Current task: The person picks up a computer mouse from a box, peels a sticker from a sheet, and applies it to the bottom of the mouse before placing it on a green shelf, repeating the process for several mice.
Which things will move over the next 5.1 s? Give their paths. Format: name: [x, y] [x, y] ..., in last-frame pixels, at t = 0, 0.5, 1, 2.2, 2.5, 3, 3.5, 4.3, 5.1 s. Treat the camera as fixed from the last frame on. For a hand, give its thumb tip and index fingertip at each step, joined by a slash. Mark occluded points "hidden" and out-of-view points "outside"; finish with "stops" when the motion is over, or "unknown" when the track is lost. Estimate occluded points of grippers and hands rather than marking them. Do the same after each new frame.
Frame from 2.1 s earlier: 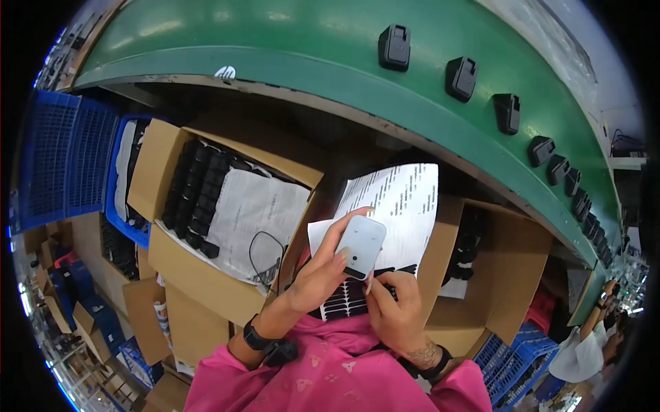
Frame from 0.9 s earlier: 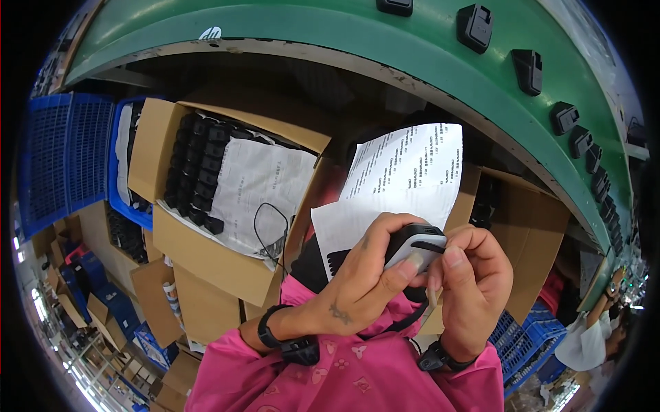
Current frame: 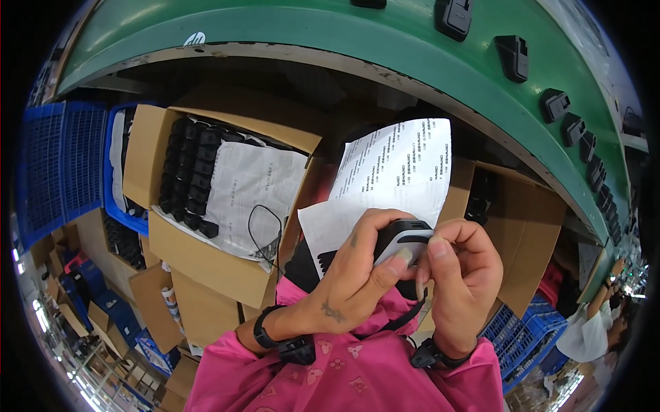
black mouse with grey base: [403, 242] [401, 241] [402, 256] [213, 223] [211, 220] [215, 219] [164, 241] [164, 241] [208, 215]
black mouse with grey base: [368, 2] [368, 2] [368, 2] [368, 2] [368, 2] [368, 2] [368, 2] [253, 162] [262, 146]
white sheet of black stickers: [356, 216] [356, 216] [356, 216] [393, 222] [391, 220] [393, 221] [382, 220] [411, 205] [408, 215]
left hand: [404, 256]/[405, 222] [398, 250]/[401, 220] [373, 240]/[406, 211] [224, 212]/[211, 227] [221, 211]/[209, 222] [232, 221]/[214, 212] [269, 60]/[236, 36] [245, 162]/[239, 153] [221, 215]/[222, 230]
right hand: [439, 239]/[436, 239] [433, 237]/[434, 237] [436, 236]/[425, 232] [473, 192]/[463, 192] [473, 201]/[464, 200] [469, 207]/[460, 206] [428, 238]/[441, 214] [459, 220]/[460, 209] [452, 217]/[455, 207]

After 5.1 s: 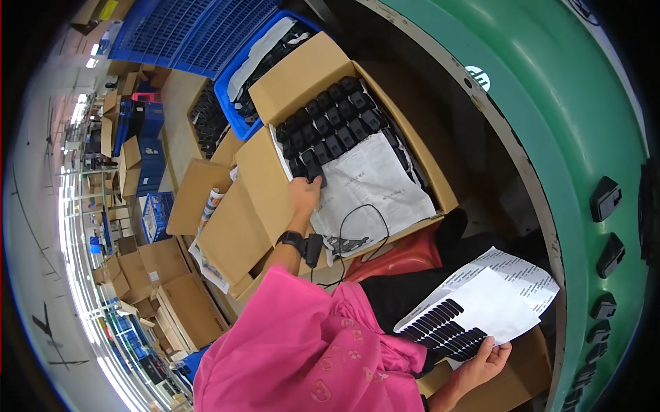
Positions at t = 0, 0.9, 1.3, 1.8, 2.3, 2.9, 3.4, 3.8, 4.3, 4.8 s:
black mouse with grey base: [404, 158] [404, 158] [404, 158] [404, 158] [398, 163] [392, 262] [456, 347] [466, 329] [455, 304] [483, 369]
left hand: [323, 178]/[312, 190] [352, 224]/[339, 218] [371, 237]/[360, 237] [306, 317]/[302, 317] [400, 201]/[405, 168] [387, 228]/[403, 203] [459, 329]/[476, 313] [453, 331]/[476, 304] [452, 297]/[466, 245] [466, 369]/[490, 339]
right hand: [491, 339]/[498, 333] [494, 335]/[500, 329] [494, 334]/[500, 328] [492, 340]/[497, 334] [488, 338]/[494, 334] [464, 346]/[486, 347] [458, 338]/[470, 340] [462, 343]/[476, 342] [466, 357]/[467, 358] [487, 375]/[489, 376]

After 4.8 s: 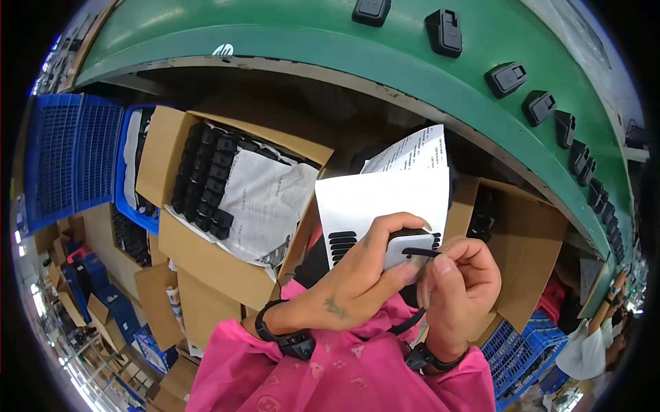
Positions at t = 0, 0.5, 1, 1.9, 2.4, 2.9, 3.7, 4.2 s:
black mouse with grey base: [408, 253] [412, 249] [414, 249] [410, 242] [372, 311] [315, 279] [289, 283] [361, 280]
white sheet of black stickers: [379, 211] [379, 211] [379, 211] [379, 211] [379, 211] [389, 231] [377, 226] [377, 226]
black strip sticker: [421, 252] [420, 249] [420, 250] [412, 240] hidden hidden hidden hidden
black strip sticker: hidden hidden hidden hidden hidden hidden [380, 253] [407, 277]
left hand: [411, 268]/[414, 224] [417, 268]/[420, 224] [420, 267]/[421, 225] [411, 261]/[409, 223] [371, 326]/[385, 268] [310, 300]/[347, 255] [320, 296]/[308, 244] [378, 293]/[378, 244]
right hand: [441, 258]/[446, 258] [441, 253]/[446, 253] [441, 255]/[445, 254] [444, 238]/[446, 241] [389, 323]/[397, 304] [369, 251]/[369, 233] [399, 258]/[400, 257] [433, 275]/[431, 279]

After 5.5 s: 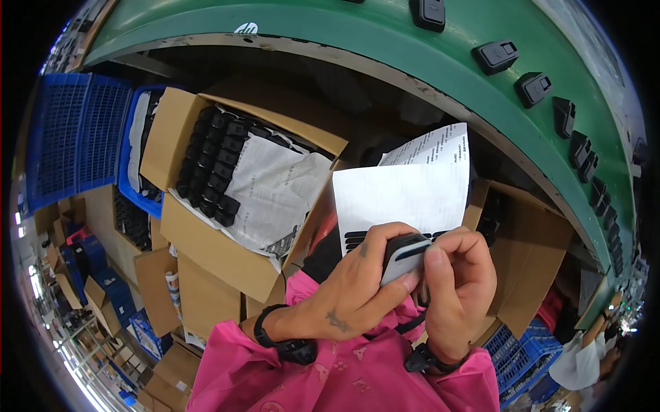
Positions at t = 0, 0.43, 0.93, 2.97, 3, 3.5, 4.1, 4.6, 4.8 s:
black mouse with grey base: [405, 260] [412, 240] [378, 233] hidden hidden [234, 195] stops
black mouse with grey base: outside outside outside outside outside [456, 243] [427, 238] [437, 255] [436, 255]
white sheet of black stickers: [398, 214] [398, 214] [398, 214] [396, 223] [398, 224] [412, 219] [389, 217] stops
black strip sticker: [411, 252] [408, 237] [365, 214] hidden hidden hidden hidden hidden hidden
black strip sticker: hidden hidden hidden hidden hidden hidden [476, 254] [444, 253] [443, 254]
left hand: [407, 276]/[408, 231] [399, 261]/[404, 224] [363, 236]/[379, 205] outside outside [438, 278]/[457, 219] [430, 246]/[436, 210] [438, 271]/[444, 229] [436, 270]/[442, 229]
right hand: [435, 250]/[439, 246] [429, 228]/[424, 238] [393, 231]/[382, 206] [439, 252]/[456, 231] [433, 252]/[452, 230] [446, 248]/[461, 228] [490, 259]/[489, 263] [464, 261]/[467, 260] [461, 261]/[466, 259]

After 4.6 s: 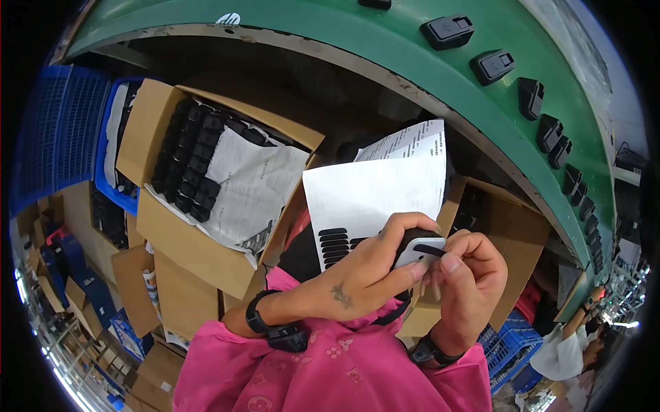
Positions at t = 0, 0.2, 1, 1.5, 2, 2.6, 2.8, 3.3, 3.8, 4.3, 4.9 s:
black mouse with grey base: [420, 250] [419, 251] [413, 251] [405, 290] [321, 274] [320, 267] [300, 270] [383, 261] [394, 255] [391, 252] [389, 252]
white sheet of black stickers: [371, 212] [371, 212] [371, 212] [371, 212] [377, 220] [377, 228] [366, 232] [375, 210] stops
black strip sticker: hidden hidden hidden hidden hidden hidden [363, 252] [404, 264] [408, 254] [405, 250] [401, 251]
left hand: [423, 267]/[428, 225] [421, 266]/[426, 225] [418, 265]/[426, 224] [406, 317]/[407, 260] [324, 291]/[338, 250] [324, 281]/[337, 252] [306, 286]/[306, 245] [380, 281]/[390, 227] [386, 277]/[396, 226] [387, 272]/[394, 219] [385, 274]/[390, 222]
right hand: [449, 257]/[452, 256] [446, 257]/[451, 255] [451, 241]/[451, 251] [413, 303]/[419, 284] [362, 254]/[359, 233] [365, 248]/[371, 251] [376, 260]/[380, 260] [433, 269]/[429, 264] [437, 258]/[431, 261] [434, 254]/[429, 256] [430, 255]/[426, 257]

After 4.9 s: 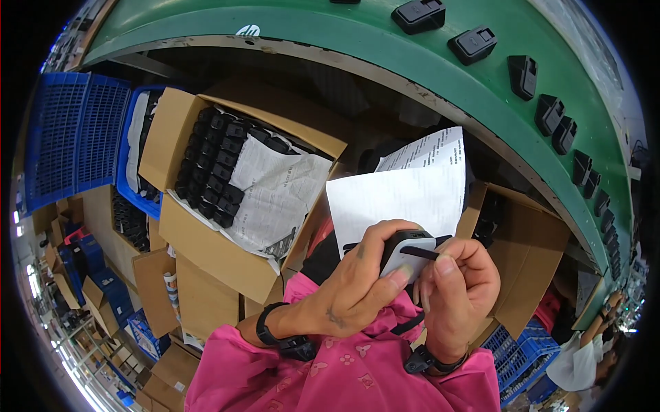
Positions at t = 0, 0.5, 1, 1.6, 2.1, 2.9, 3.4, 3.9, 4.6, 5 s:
black mouse with grey base: [407, 254] [406, 253] [404, 254] [391, 253] [372, 257] [242, 183] hidden hidden hidden hidden
black mouse with grey base: [345, 1] [345, 1] [345, 1] [345, 1] [345, 1] [345, 1] [345, 1] outside [390, 222] [431, 261]
white sheet of black stickers: [394, 214] [394, 214] [394, 214] [394, 214] [394, 214] [391, 218] [395, 224] [401, 232] [403, 250] [403, 250]
black strip sticker: [419, 252] [418, 252] [414, 252] [397, 233] hidden hidden hidden hidden hidden hidden
black strip sticker: hidden hidden hidden hidden hidden hidden hidden hidden [445, 258] [453, 272]
left hand: [403, 274]/[408, 224] [403, 274]/[408, 224] [401, 277]/[405, 225] [386, 262]/[396, 219] [368, 281]/[381, 221] [253, 183]/[232, 176] [307, 37]/[272, 5] outside [397, 251]/[404, 201] [441, 289]/[460, 239]
right hand: [446, 256]/[442, 258] [445, 257]/[441, 258] [437, 254]/[436, 252] [446, 238]/[441, 239] [406, 234]/[403, 238] [443, 230]/[444, 235] [457, 252]/[461, 242] [419, 252]/[443, 232] [452, 267]/[458, 267] [473, 276]/[478, 271]

